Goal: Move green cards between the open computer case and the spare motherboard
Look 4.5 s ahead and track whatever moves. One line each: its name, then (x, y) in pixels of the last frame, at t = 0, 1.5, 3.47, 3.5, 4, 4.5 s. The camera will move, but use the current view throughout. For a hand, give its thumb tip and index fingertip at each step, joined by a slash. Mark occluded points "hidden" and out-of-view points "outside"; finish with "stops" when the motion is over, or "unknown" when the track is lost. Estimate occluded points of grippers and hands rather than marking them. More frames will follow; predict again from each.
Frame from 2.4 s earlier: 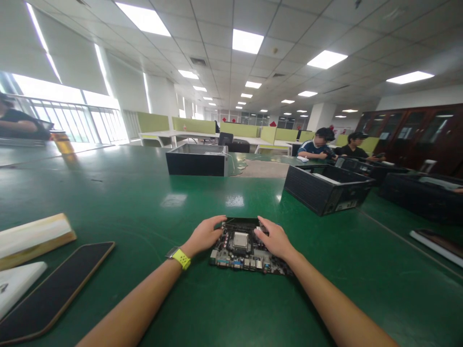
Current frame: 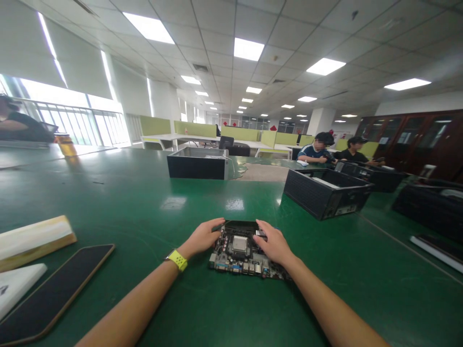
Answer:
spare motherboard: (246, 253) (245, 253) (210, 214) (205, 212) (179, 198) (179, 197)
open black computer case with blue fan: (327, 194) (327, 194) (324, 192) (323, 193) (300, 217) (272, 258)
green memory card: (240, 227) (239, 228) (219, 224) (215, 220) (196, 187) hidden
left hand: (219, 233)/(226, 221) (225, 236)/(227, 224) (214, 227)/(221, 219) (210, 223)/(217, 215) (196, 189)/(195, 182) (249, 214)/(251, 215)
right hand: (256, 236)/(256, 220) (255, 238)/(255, 223) (318, 187)/(325, 186) (318, 188)/(325, 187) (273, 226)/(282, 214) (270, 241)/(275, 241)

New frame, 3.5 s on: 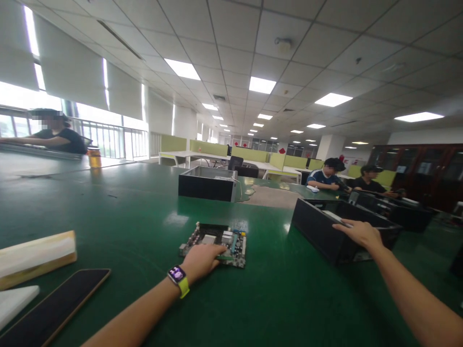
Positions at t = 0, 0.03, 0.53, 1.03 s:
spare motherboard: (216, 246) (211, 244) (186, 225) (187, 226)
open black computer case with blue fan: (343, 229) (342, 231) (318, 266) (285, 321)
green memory card: (224, 257) (220, 252) (205, 212) hidden
left hand: (219, 261)/(227, 251) (215, 256)/(222, 246) (205, 214)/(204, 207) (258, 252)/(260, 253)
right hand: (335, 223)/(343, 222) (335, 224)/(343, 223) (286, 273)/(295, 256) (283, 297)/(288, 295)

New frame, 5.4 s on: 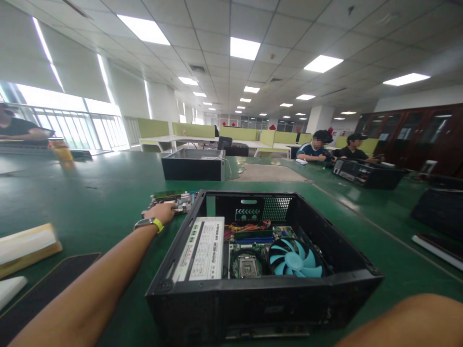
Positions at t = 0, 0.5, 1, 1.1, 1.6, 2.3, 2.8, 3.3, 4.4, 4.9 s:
spare motherboard: (169, 204) (170, 205) (171, 204) (172, 204) (177, 205) (200, 215) (214, 226) (236, 240) (238, 257) (238, 256)
open black computer case with blue fan: (259, 265) (262, 259) (265, 253) (265, 251) (302, 213) (327, 202) (332, 199) stops
green memory card: hidden hidden hidden hidden hidden (197, 221) (210, 234) (231, 253) (220, 228) (220, 228)
left hand: (177, 210)/(176, 208) (173, 214)/(174, 211) (173, 216)/(175, 211) (173, 216)/(175, 211) (175, 216)/(175, 215) (192, 228)/(193, 226) (205, 241)/(208, 239) (227, 260)/(232, 258) (213, 234)/(212, 228) (215, 233)/(215, 223)

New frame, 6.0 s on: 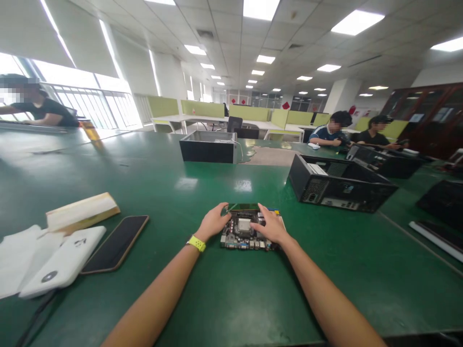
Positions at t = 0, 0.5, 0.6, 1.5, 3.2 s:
spare motherboard: (249, 230) (247, 233) (248, 233) (247, 234) (179, 191)
green memory card: (231, 207) (231, 212) (231, 210) (242, 212) hidden
left hand: (228, 215)/(228, 205) (229, 218)/(228, 206) (228, 216)/(227, 205) (226, 216)/(226, 205) (196, 194)/(191, 194)
right hand: (251, 224)/(258, 204) (251, 226)/(256, 206) (251, 226)/(256, 206) (252, 225)/(259, 205) (306, 177)/(317, 173)

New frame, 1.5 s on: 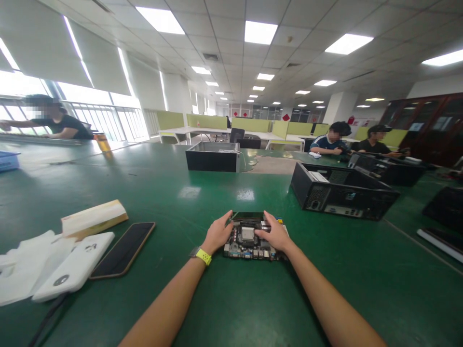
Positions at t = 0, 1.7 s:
spare motherboard: (252, 240) (186, 197)
left hand: (232, 222)/(232, 211) (203, 201)/(198, 200)
right hand: (257, 231)/(264, 211) (309, 184)/(320, 180)

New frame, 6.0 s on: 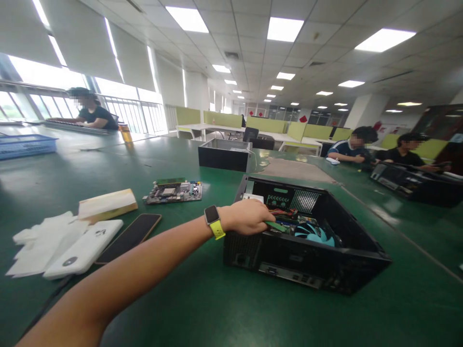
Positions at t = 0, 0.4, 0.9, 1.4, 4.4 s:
green memory card: (276, 227) (258, 244) (272, 221) stops
left hand: (265, 225)/(264, 230) (249, 239)/(251, 244) (259, 223)/(260, 225) unknown

